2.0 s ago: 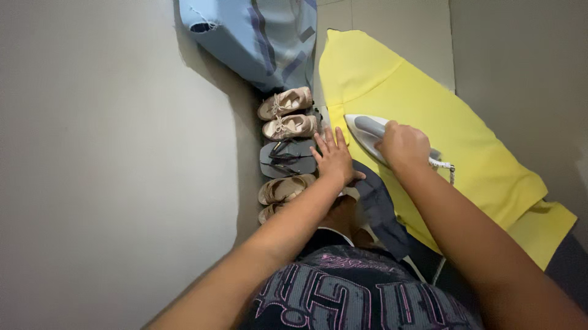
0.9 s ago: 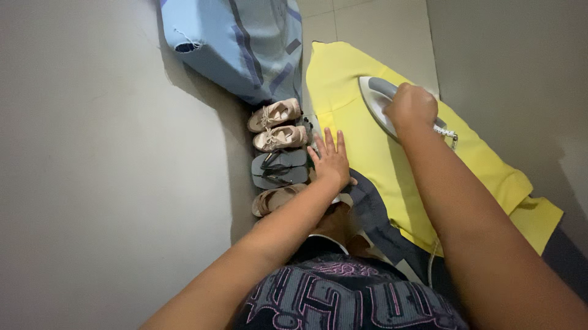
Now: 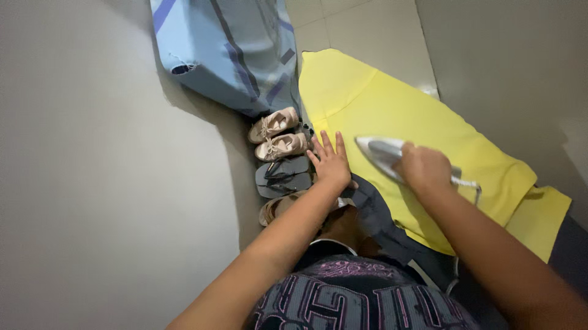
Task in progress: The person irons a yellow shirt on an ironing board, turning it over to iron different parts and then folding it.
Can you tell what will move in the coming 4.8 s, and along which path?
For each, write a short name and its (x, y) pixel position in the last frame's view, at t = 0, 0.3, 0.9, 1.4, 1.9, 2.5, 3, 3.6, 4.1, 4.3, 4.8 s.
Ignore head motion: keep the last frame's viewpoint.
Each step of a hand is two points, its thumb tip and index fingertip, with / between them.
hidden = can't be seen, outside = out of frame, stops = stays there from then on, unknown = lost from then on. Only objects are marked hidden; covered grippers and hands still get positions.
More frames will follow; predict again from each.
white and gray iron: (401, 161) (403, 102) (404, 121) (434, 133) (413, 158) (388, 178) (389, 174) (386, 168) (395, 180) (379, 142) (374, 117)
left hand: (356, 188)/(335, 131) (353, 190)/(336, 132) (354, 190)/(339, 134) (354, 191)/(338, 136) (356, 191)/(336, 137) (352, 194)/(320, 186) (373, 200)/(342, 166) (372, 205)/(343, 168) (355, 178)/(322, 145) (356, 187)/(330, 136) (352, 192)/(329, 140)
right hand: (400, 162)/(410, 156) (394, 104)/(410, 95) (403, 124)/(411, 115) (429, 137)/(441, 128) (407, 164)/(420, 155) (384, 181)/(392, 176) (383, 179)/(393, 170) (382, 172)/(391, 164) (391, 187)/(402, 176) (376, 145)/(382, 137) (371, 120)/(380, 109)

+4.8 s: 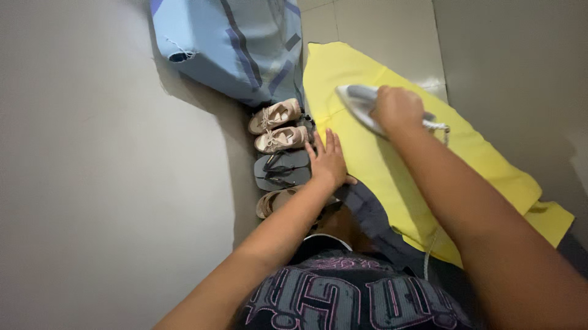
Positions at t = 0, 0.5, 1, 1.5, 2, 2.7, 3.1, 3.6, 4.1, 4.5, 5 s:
white and gray iron: (379, 110) (403, 174) (417, 98) (410, 108) (430, 157) (436, 150) (400, 191) outside outside outside outside
yellow shirt with gray collar: (415, 160) (415, 160) (415, 160) (415, 160) (415, 160) (415, 160) (415, 160) (415, 160) (415, 160) (415, 160) (427, 177)
left hand: (355, 186)/(332, 133) (357, 182)/(335, 131) (356, 183)/(334, 133) (353, 185)/(335, 134) (356, 185)/(336, 132) (357, 182)/(336, 133) (347, 137)/(328, 112) (449, 168)/(454, 133) (499, 233)/(521, 204) (430, 188)/(430, 159) (323, 138)/(309, 126)
right hand: (376, 114)/(385, 102) (400, 182)/(410, 174) (407, 100)/(422, 93) (409, 109)/(423, 104) (421, 157)/(434, 150) (426, 151)/(435, 145) (376, 184)/(388, 174) (535, 267)/(569, 266) (520, 269)/(547, 276) (420, 235)/(428, 243) (341, 211)/(355, 199)

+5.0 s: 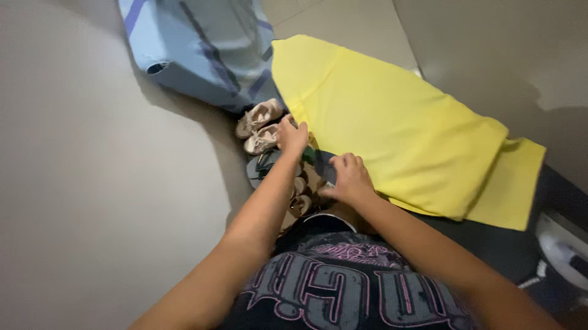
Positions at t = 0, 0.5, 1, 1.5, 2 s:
yellow shirt with gray collar: (400, 136) (404, 134) (404, 131) (381, 100) (372, 85)
left hand: (303, 122)/(289, 114) (297, 98)/(288, 84) (309, 101)/(311, 97) (283, 62)/(282, 60) (287, 56)/(286, 55)
right hand: (327, 181)/(338, 167) (389, 138)/(382, 133) (410, 122)/(401, 114) (401, 82)/(395, 81) (410, 66)/(406, 67)

